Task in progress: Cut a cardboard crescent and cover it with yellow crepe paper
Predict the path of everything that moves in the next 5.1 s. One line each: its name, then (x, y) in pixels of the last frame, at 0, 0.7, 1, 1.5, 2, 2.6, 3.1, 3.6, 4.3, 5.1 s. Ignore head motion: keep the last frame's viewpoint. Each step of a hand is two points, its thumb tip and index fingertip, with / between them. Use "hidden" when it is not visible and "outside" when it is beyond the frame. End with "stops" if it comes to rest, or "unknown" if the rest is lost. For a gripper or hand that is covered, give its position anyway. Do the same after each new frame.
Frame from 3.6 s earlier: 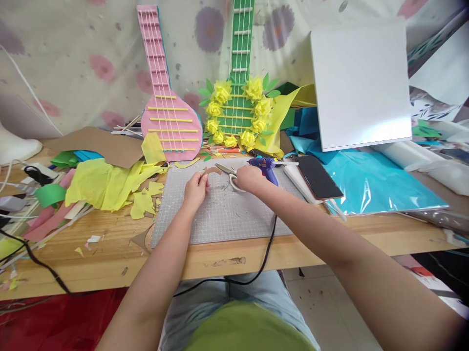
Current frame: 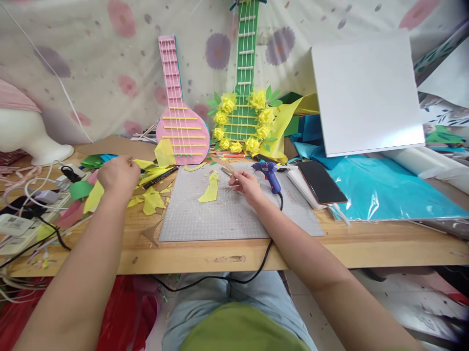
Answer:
brown cardboard crescent: (226, 165) (233, 177) (211, 179) (224, 161) (240, 155) (228, 141) (226, 125) (218, 176) (220, 191) (222, 191)
large yellow crepe paper sheet: (97, 193) (212, 189) (213, 186) (215, 180) (217, 180) (220, 180) (216, 169) (204, 195) (194, 205) (194, 208)
left hand: (145, 158)/(135, 155) (199, 175)/(195, 169) unknown
right hand: (234, 173)/(235, 177) (237, 172)/(240, 175) (222, 181)/(225, 184) (238, 168)/(242, 172) (248, 163)/(252, 167) (236, 150)/(240, 154) (233, 140)/(234, 141) (227, 173)/(231, 176) (224, 191)/(225, 189) (268, 181)/(279, 179)

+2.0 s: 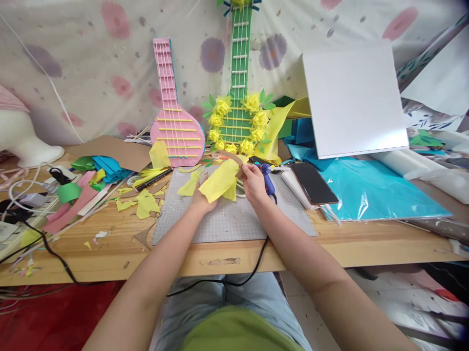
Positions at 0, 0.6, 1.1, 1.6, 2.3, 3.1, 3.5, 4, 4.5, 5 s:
brown cardboard crescent: (234, 157) (222, 143) (220, 127) (212, 177) (215, 193) (216, 193) (216, 193) (208, 190) stops
large yellow crepe paper sheet: (210, 181) (213, 181) (208, 170) (197, 197) (186, 207) stops
blue hot glue gun: (265, 175) (265, 175) (265, 175) (265, 175) (265, 175) (262, 175) (272, 161) (222, 178) (209, 179) (208, 179)
right hand: (242, 164)/(246, 168) (230, 151)/(234, 155) (227, 141)/(228, 142) (221, 175)/(226, 178) (219, 193)/(220, 191) (262, 182)/(273, 181) (264, 169)/(267, 169) (219, 186)/(227, 188) (205, 187)/(215, 187) (203, 187)/(214, 185)

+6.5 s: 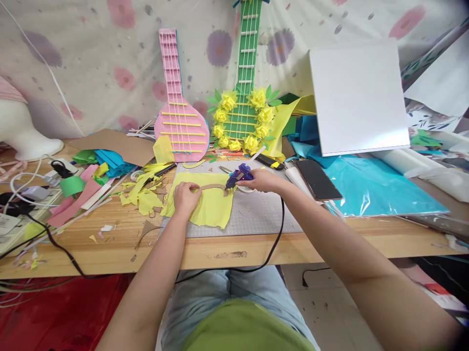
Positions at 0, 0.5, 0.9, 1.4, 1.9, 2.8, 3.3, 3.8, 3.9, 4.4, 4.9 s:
blue hot glue gun: (240, 175) (241, 179) (244, 178) (244, 177) (240, 174) (224, 170) (217, 171) stops
right hand: (234, 184)/(247, 186) (236, 189)/(248, 191) (240, 187)/(251, 188) (239, 186)/(252, 188) (236, 182)/(247, 184) (219, 178)/(226, 176) (212, 179)/(220, 179) (207, 181)/(218, 181) (207, 181)/(217, 181) (207, 181)/(217, 180) (211, 181)/(220, 180)

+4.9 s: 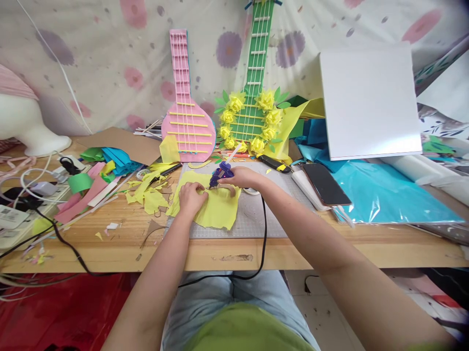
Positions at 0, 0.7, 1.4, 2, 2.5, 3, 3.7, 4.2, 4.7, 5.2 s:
blue hot glue gun: (222, 174) (224, 173) (227, 172) (233, 171) (240, 171) (248, 164) (276, 168) (278, 165) (236, 172) (234, 173)
left hand: (204, 193)/(203, 190) (204, 193)/(206, 189) (205, 193)/(208, 189) (205, 193)/(208, 190) (205, 193)/(207, 190) (209, 191)/(209, 183) (208, 192)/(205, 185) (204, 190)/(202, 182) stops
right hand: (217, 182)/(226, 181) (219, 182)/(228, 181) (221, 181)/(230, 182) (227, 180)/(237, 182) (235, 179)/(245, 182) (243, 172)/(252, 177) (271, 171)/(274, 176) (271, 170)/(274, 171) (232, 180)/(235, 178) (229, 181)/(234, 179)

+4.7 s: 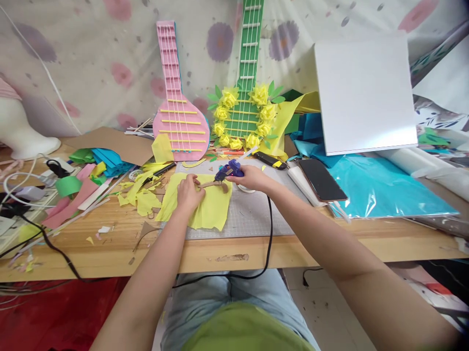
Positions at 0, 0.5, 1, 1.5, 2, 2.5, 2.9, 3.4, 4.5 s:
blue hot glue gun: (231, 171) (228, 171) (232, 171) (237, 172) (241, 175) (239, 178) (262, 161) (271, 168) (272, 170)
right hand: (226, 178)/(230, 176) (223, 180)/(229, 177) (227, 179)/(233, 177) (233, 180)/(241, 180) (237, 183)/(246, 184) (236, 187)/(245, 188) (255, 167)/(260, 175) (265, 176)/(276, 172) (216, 174)/(217, 179)

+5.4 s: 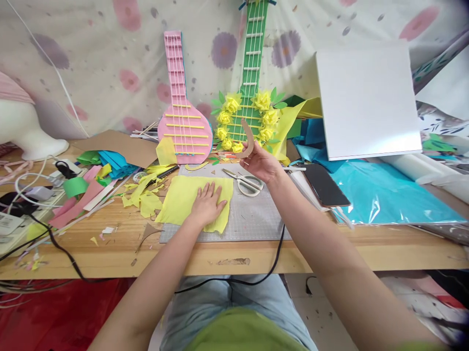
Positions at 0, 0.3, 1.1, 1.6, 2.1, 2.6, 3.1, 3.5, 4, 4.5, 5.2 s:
brown cardboard crescent: (249, 138) (228, 151) (209, 182) (209, 185) (213, 187) (217, 188) (217, 188) (218, 187) (216, 188) (216, 188) (220, 187)
left hand: (226, 201)/(222, 187) (232, 206)/(226, 189) (210, 210)/(192, 184) (210, 210)/(191, 184) (211, 193)/(200, 178) unknown
right hand: (253, 139)/(241, 146) (232, 156)/(226, 158) (215, 187)/(215, 186) (214, 189)/(215, 189) (225, 186)/(220, 177) (230, 187)/(223, 182) (227, 190)/(221, 184) stops

